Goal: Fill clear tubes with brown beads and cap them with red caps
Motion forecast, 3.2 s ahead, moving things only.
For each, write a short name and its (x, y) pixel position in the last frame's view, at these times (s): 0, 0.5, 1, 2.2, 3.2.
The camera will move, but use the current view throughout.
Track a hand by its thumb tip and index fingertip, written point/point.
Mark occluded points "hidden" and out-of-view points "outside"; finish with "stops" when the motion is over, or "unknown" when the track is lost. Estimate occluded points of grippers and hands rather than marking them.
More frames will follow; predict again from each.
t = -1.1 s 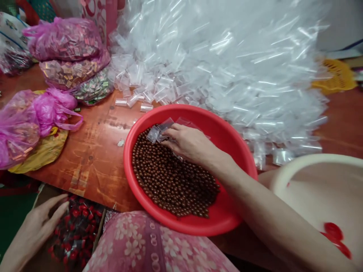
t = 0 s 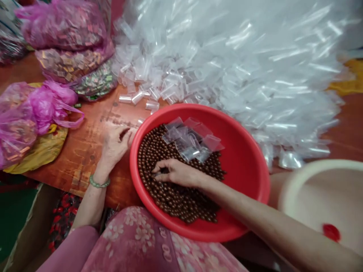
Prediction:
clear plastic tube: (157, 176) (175, 182) (181, 171) (194, 192) (176, 163)
left hand: (132, 133)/(132, 130) (172, 186)/(178, 170) (192, 183)/(196, 174) (195, 198)/(200, 194) (188, 170)/(182, 163)
right hand: (156, 180)/(154, 177) (169, 174)/(168, 172) (184, 173)/(176, 177) (205, 201)/(213, 207) unknown

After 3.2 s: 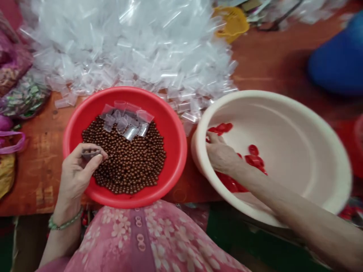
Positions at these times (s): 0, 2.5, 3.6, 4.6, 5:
clear plastic tube: (91, 154) (94, 159) (92, 157) (76, 155) (77, 157)
handful of red caps: hidden (210, 143) (124, 161) stops
red cap: hidden hidden (117, 132) (87, 149) (91, 151)
left hand: (103, 156)/(100, 151) (103, 161)/(105, 156) (101, 157)/(103, 152) (87, 151)/(86, 145) (87, 150)/(91, 146)

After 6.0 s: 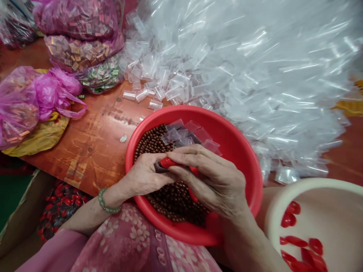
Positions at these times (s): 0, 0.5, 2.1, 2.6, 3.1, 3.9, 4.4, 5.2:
clear plastic tube: hidden hidden hidden hidden (167, 152) (162, 168) (172, 172) (173, 165)
right hand: (169, 168)/(163, 161) (150, 187)/(159, 149) (143, 205)/(133, 183) (183, 149)/(182, 143) (171, 158)/(166, 159) (163, 183)/(152, 172) (176, 177)/(176, 174) (178, 168)/(181, 167)

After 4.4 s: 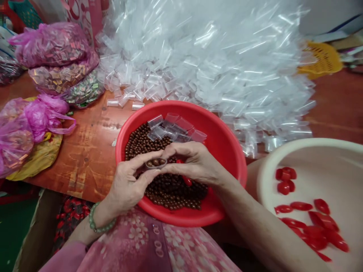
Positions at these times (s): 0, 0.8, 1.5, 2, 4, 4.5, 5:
clear plastic tube: (155, 164) (154, 157) (151, 158) (151, 158) hidden hidden hidden
left hand: (158, 165)/(162, 151) (159, 161)/(162, 150) (161, 170)/(166, 158) (160, 169)/(164, 160) unknown
right hand: (158, 167)/(160, 165) (157, 159)/(160, 158) (154, 166)/(149, 154) (154, 165)/(167, 159) unknown

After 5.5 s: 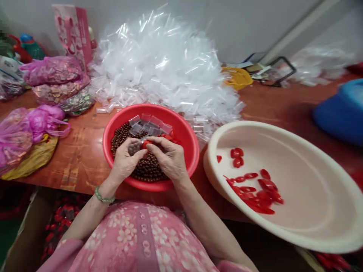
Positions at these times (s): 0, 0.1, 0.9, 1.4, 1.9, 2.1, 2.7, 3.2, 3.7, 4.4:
clear plastic tube: (135, 147) (139, 151) (139, 155) (142, 157) (143, 153) (146, 159) (142, 159) (101, 177) hidden hidden
red cap: (146, 144) (153, 141) (142, 149) (141, 151) (145, 147) (144, 146) (142, 150) (105, 174) hidden hidden
clear plastic tube: hidden hidden hidden hidden hidden hidden hidden (127, 128) (136, 132) (130, 141)
left hand: (149, 151)/(143, 147) (152, 154)/(146, 150) (154, 159)/(143, 165) (153, 164)/(145, 167) (157, 157)/(150, 164) (152, 146)/(151, 158) (141, 145)/(148, 154) (105, 165)/(115, 178) unknown
right hand: (148, 145)/(146, 139) (153, 140)/(151, 134) (144, 150)/(137, 147) (144, 155)/(137, 151) (140, 163)/(137, 139) (140, 164)/(138, 140) (136, 165)/(135, 142) (134, 156)/(130, 141) (136, 134)/(136, 129) (135, 144)/(127, 141)

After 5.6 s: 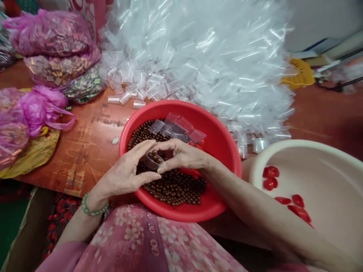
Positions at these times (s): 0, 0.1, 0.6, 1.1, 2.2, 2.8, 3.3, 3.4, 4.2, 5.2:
clear plastic tube: (153, 160) (155, 160) (159, 156) (159, 153) (155, 159) (156, 159) (159, 167) (162, 168) (161, 151) (158, 155)
red cap: hidden hidden hidden (184, 169) (171, 158) (172, 155) (185, 143) (184, 146) (176, 144) (173, 151)
left hand: (160, 173)/(159, 140) (163, 169)/(163, 141) (164, 161)/(167, 149) (167, 160)/(168, 149) (168, 163)/(169, 158) (169, 163)/(170, 157) (172, 174)/(175, 170) (171, 175)/(177, 168) (169, 162)/(176, 155) (169, 162)/(173, 159)
right hand: (155, 173)/(146, 163) (158, 174)/(150, 165) (183, 152)/(177, 145) (186, 163)/(184, 162) (170, 165)/(168, 157) (171, 158)/(166, 150) (183, 148)/(178, 132) (182, 151)/(181, 133) (178, 151)/(175, 135) (181, 156)/(169, 144)

